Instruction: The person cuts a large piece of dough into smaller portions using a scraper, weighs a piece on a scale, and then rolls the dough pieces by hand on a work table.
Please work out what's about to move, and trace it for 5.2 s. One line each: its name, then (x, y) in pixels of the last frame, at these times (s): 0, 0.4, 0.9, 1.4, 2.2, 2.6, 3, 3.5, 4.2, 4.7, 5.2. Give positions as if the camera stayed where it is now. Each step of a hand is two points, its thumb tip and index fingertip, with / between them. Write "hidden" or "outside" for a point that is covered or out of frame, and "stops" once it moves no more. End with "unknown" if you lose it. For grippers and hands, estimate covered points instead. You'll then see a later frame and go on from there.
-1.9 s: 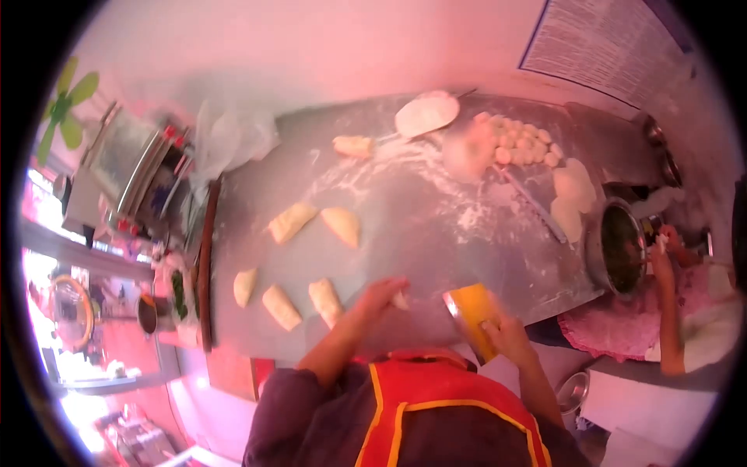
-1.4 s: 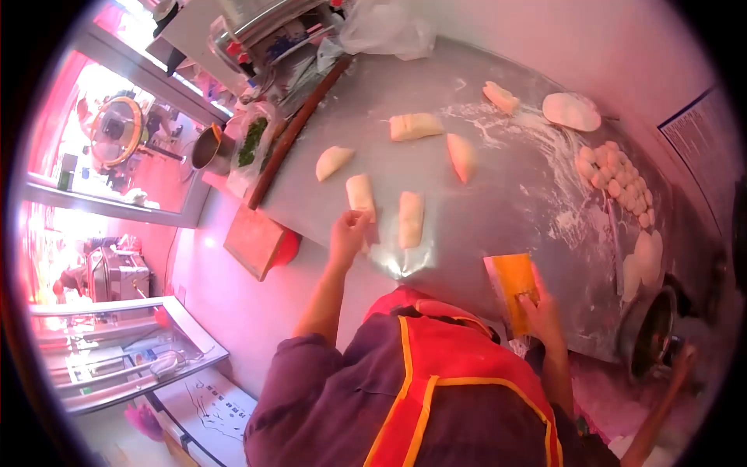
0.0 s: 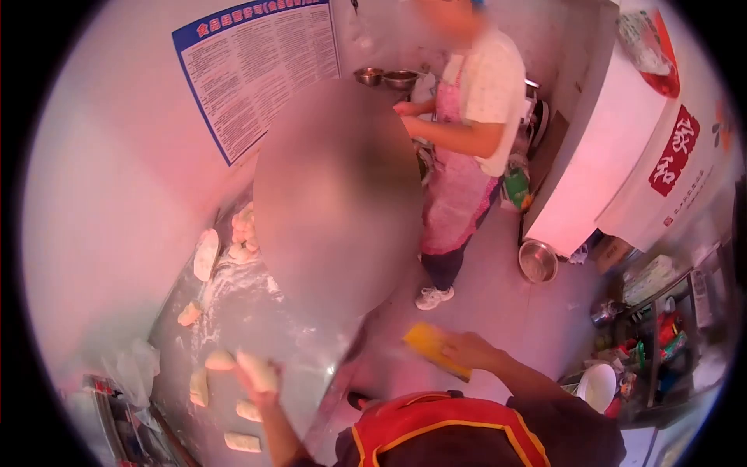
yellow dough scraper: (434, 348) (571, 365) (618, 366) (642, 364) (670, 345) (681, 331) (678, 331) (672, 333) (632, 346) (560, 331) (467, 371)
tapered dough piece: (258, 372) (507, 314) (597, 295) (662, 296) (712, 295) (713, 288) (713, 288) (714, 292) (687, 342) (612, 406) outside
left hand: (232, 367)/(246, 354) (495, 286)/(517, 293) (601, 276)/(605, 287) (665, 287)/(664, 296) (715, 294)/(716, 289) (714, 276)/(714, 275) (714, 277)/(712, 276) (713, 296)/(718, 293) (692, 340)/(690, 347) (629, 403)/(620, 409) outside
right hand: (443, 351)/(436, 326) (580, 366)/(586, 345) (622, 370)/(629, 360) (645, 367)/(649, 368) (673, 349)/(676, 356) (683, 335)/(687, 340) (681, 335)/(684, 340) (673, 337)/(676, 345) (632, 346)/(631, 362) (557, 326)/(548, 339) (470, 359)/(445, 372)

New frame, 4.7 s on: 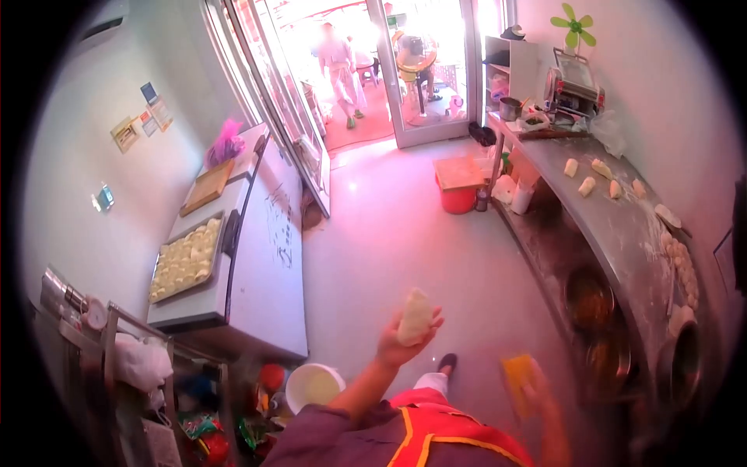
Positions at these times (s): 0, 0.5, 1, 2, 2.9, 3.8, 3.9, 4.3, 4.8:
yellow dough scraper: (518, 383) (585, 270) (614, 207) (632, 200) (614, 198) (588, 200) (584, 201) (558, 199) (509, 222)
tapered dough piece: (414, 316) (509, 211) (552, 186) (626, 170) stops
thick oblong dough piece: (587, 186) (587, 186) (587, 186) (587, 186) (578, 181) (555, 195) (551, 205) (584, 170) (504, 261)
left hand: (405, 310)/(424, 298) (507, 188)/(525, 188) (555, 162)/(564, 163) (597, 179)/(596, 167) (571, 162)/(581, 167) (550, 176)/(559, 168) (545, 188)/(552, 178) (652, 207)/(639, 196) (492, 252)/(495, 225)
right hand: (525, 385)/(534, 359) (592, 277)/(596, 255) (619, 206)/(619, 194) (637, 202)/(643, 200) (618, 199)/(614, 186) (594, 199)/(586, 183) (589, 199)/(579, 182) (562, 197)/(545, 182) (514, 217)/(495, 208)

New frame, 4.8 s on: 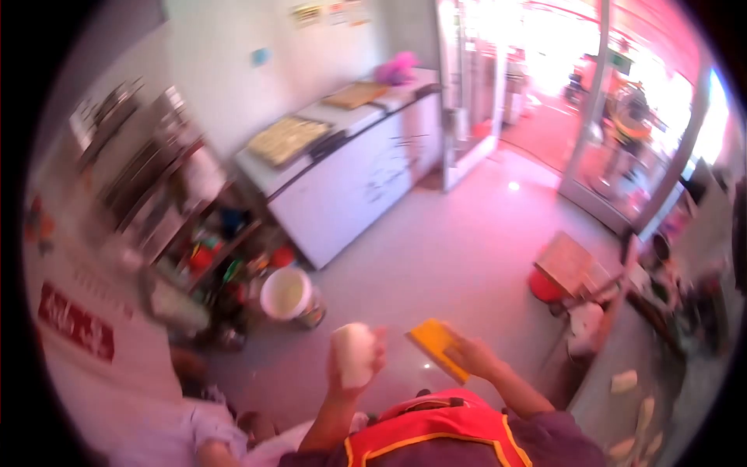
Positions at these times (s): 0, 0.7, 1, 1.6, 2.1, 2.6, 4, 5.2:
yellow dough scraper: (438, 348) (459, 334) (457, 329) (411, 303) (368, 239) (330, 208) (259, 201) (213, 235)
thick oblong dough piece: (355, 355) (353, 358) (353, 348) (319, 322) (289, 267) (268, 244) (216, 246) (158, 238)
left hand: (334, 335)/(365, 327) (341, 342)/(356, 332) (342, 332)/(360, 316) (302, 304)/(316, 295) (275, 249)/(284, 240) (257, 231)/(264, 223) (209, 236)/(218, 227) (156, 230)/(157, 233)
right hand: (450, 351)/(447, 323) (470, 338)/(461, 312) (468, 334)/(462, 304) (416, 313)/(412, 285) (373, 242)/(367, 227) (335, 210)/(330, 201) (264, 202)/(262, 195) (217, 231)/(211, 224)

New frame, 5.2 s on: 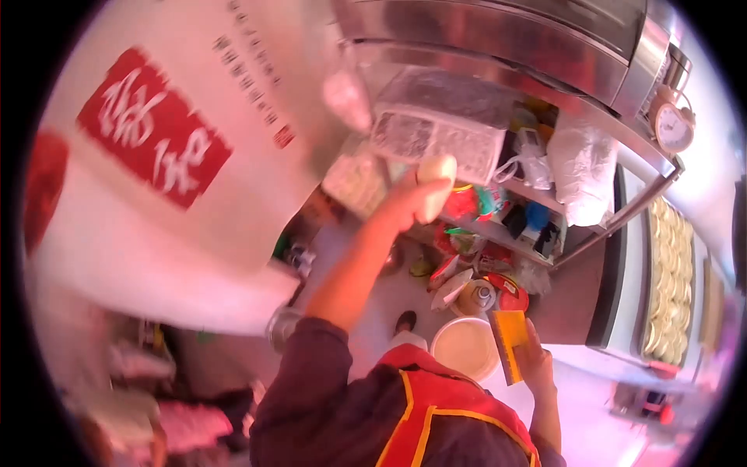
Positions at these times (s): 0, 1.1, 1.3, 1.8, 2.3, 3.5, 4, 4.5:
yellow dough scraper: (509, 343) (452, 93) (440, 79) (428, 73) hidden (480, 234) (488, 252) (468, 119)
thick oblong dough piece: (434, 184) (450, 95) (443, 96) (451, 93) hidden (449, 92) stops
left hand: (447, 185)/(440, 170) (434, 95)/(425, 89) (443, 101)/(433, 92) (442, 102)/(433, 99) (436, 106)/(432, 102) (375, 91)/(380, 93) (425, 89)/(422, 88) (446, 106)/(441, 105)
right hand: (519, 349)/(530, 321) (474, 116)/(461, 79) (465, 106)/(446, 72) (453, 102)/(434, 70) (435, 99)/(428, 83) (496, 243)/(505, 215) (501, 264)/(515, 236) (489, 148)/(482, 108)

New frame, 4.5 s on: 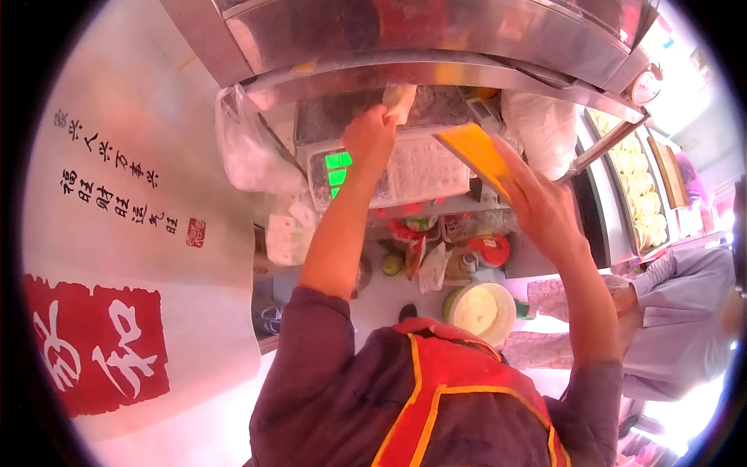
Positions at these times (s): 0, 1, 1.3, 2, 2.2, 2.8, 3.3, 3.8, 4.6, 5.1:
yellow dough scraper: (479, 156) (460, 130) (557, 249) (554, 304) (567, 294) (562, 241) (426, 116) (402, 107) (429, 121) (527, 263)
small dough trimmings: hidden (376, 135) (306, 217) (350, 131) (376, 117) hidden hidden hidden (340, 169) hidden
left hand: (393, 118)/(383, 117) (368, 137)/(364, 138) (293, 188)/(297, 188) (356, 102)/(358, 99) (378, 96)/(379, 86) (388, 119)/(382, 104) (388, 115)/(382, 112) (386, 110)/(377, 110) (330, 150)/(341, 153) (354, 117)/(342, 109)
right hand: (515, 188)/(502, 143) (502, 155)/(467, 118) (582, 254)/(585, 218) (571, 308)/(577, 279) (584, 309)/(596, 277) (573, 265)/(594, 229) (463, 157)/(448, 111) (451, 146)/(418, 98) (480, 166)/(456, 126) (541, 275)/(553, 249)

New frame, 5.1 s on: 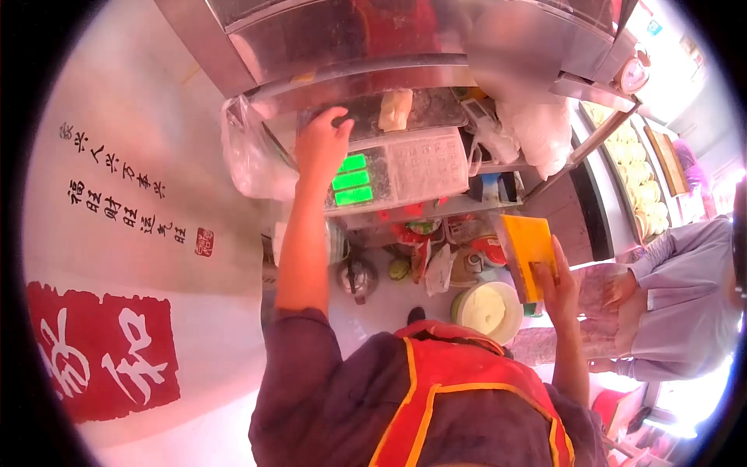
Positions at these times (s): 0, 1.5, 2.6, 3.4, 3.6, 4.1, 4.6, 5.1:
yellow dough scraper: (528, 255) (570, 363) (437, 124) (388, 111) (396, 129) (528, 229) (541, 263) (557, 393)
thick oblong dough piece: (394, 110) (394, 110) (400, 114) (392, 105) (392, 105) (392, 105) (411, 105) (513, 327)
small dough trimmings: hidden (366, 133) hidden (349, 142) (342, 149) (365, 126) hidden hidden
left hand: (353, 123)/(341, 116) (366, 118)/(377, 113) (394, 102)/(390, 104) (347, 130)/(347, 131) (342, 133)/(341, 134) (374, 103)/(361, 89) (409, 89)/(401, 85) (509, 310)/(505, 309)
right hand: (543, 266)/(553, 240) (562, 383)/(583, 359) (462, 167)/(459, 126) (439, 157)/(408, 112) (436, 179)/(417, 140) (537, 245)/(552, 224) (538, 294)/(556, 277) (547, 411)/(566, 401)

